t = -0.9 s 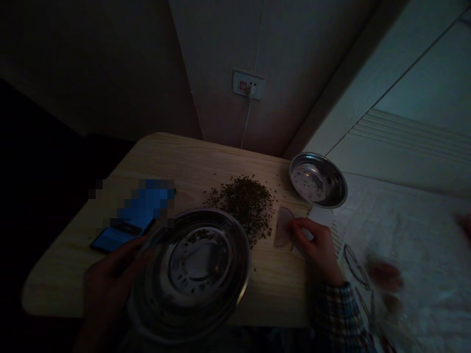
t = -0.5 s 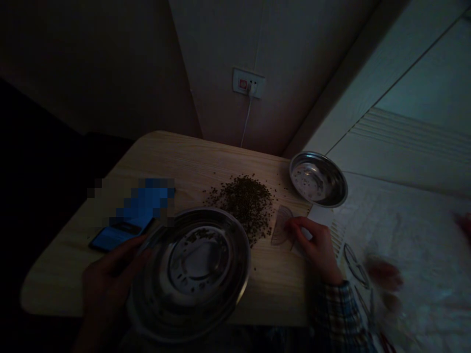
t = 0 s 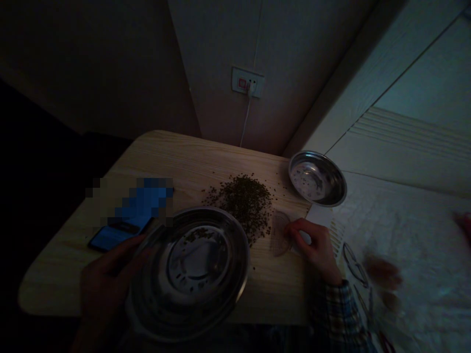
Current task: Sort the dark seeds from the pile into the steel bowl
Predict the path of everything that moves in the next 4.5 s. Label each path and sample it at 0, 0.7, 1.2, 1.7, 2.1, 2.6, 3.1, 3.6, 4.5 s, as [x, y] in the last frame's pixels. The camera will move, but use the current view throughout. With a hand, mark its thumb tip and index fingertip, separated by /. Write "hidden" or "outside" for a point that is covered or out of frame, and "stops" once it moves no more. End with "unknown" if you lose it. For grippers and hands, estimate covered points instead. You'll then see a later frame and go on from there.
clear plastic protractor: [280, 233] [281, 238] [284, 237] [286, 238] [285, 237] [283, 237] [284, 241] stops
right hand: [291, 230]/[286, 236] [290, 230]/[287, 240] [295, 229]/[293, 240] [296, 228]/[295, 238] [294, 229]/[293, 239] [292, 230]/[290, 241] [291, 232]/[292, 244] stops

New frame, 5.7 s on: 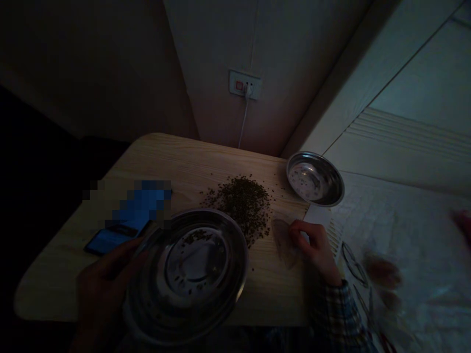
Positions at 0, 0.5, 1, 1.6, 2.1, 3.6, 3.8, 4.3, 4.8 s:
right hand: [291, 231]/[294, 245] [292, 231]/[295, 244] [290, 229]/[293, 242] [292, 230]/[294, 242] [287, 237]/[288, 246] stops

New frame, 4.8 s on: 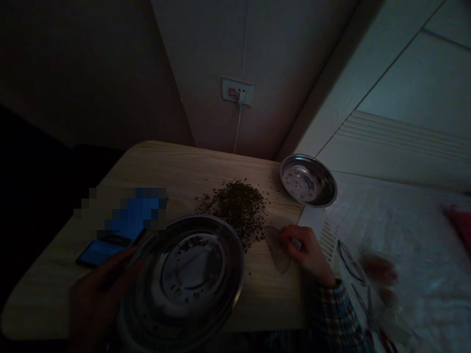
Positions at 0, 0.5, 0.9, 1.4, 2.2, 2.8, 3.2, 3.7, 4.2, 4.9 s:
clear plastic protractor: [277, 248] [278, 246] [277, 246] [277, 247] [281, 243] [278, 238] [274, 240] [273, 241] [274, 240] [281, 236]
right hand: [283, 242]/[286, 250] [285, 239]/[287, 248] [284, 239]/[286, 248] [283, 239]/[285, 248] [288, 233]/[292, 246] [287, 229]/[287, 241] [281, 233]/[281, 246] [281, 233]/[280, 246] [282, 234]/[283, 245] [288, 230]/[289, 240]

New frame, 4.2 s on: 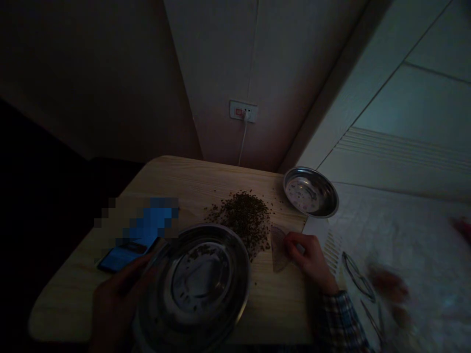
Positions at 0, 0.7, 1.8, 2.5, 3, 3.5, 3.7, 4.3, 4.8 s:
large steel bowl: [192, 290] [192, 291] [196, 293] [193, 301] outside outside outside outside outside
clear plastic protractor: [279, 249] [286, 246] [304, 246] [276, 305] [294, 327] [299, 339] [292, 335] [286, 293] [272, 280]
left hand: [157, 267]/[152, 257] [156, 268]/[150, 257] [156, 273]/[156, 258] [152, 277]/[164, 254] outside/[151, 305] outside outside outside outside
right hand: [287, 243]/[288, 254] [292, 240]/[294, 250] [318, 238]/[315, 253] [298, 310]/[289, 318] [324, 342]/[312, 345] outside outside/[300, 352] [309, 306]/[301, 281] [288, 289]/[280, 274]

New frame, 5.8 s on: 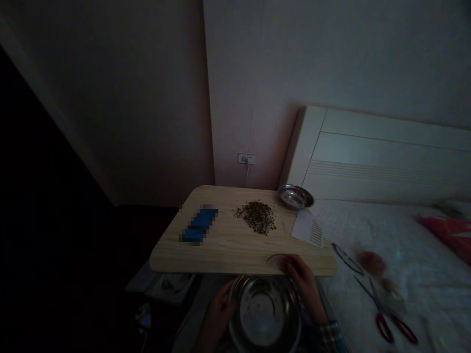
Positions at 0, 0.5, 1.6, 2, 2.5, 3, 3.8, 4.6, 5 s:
clear plastic protractor: [277, 260] [276, 233] [271, 243] [283, 234] [276, 233] stops
left hand: [239, 298]/[239, 282] [242, 296]/[242, 282] [237, 290]/[237, 276] [239, 288]/[237, 275] [237, 291]/[237, 276] [235, 293]/[239, 276] stops
right hand: [288, 264]/[286, 261] [286, 238]/[282, 235] [282, 245]/[277, 243] [293, 239]/[289, 235] [285, 237]/[281, 234] stops

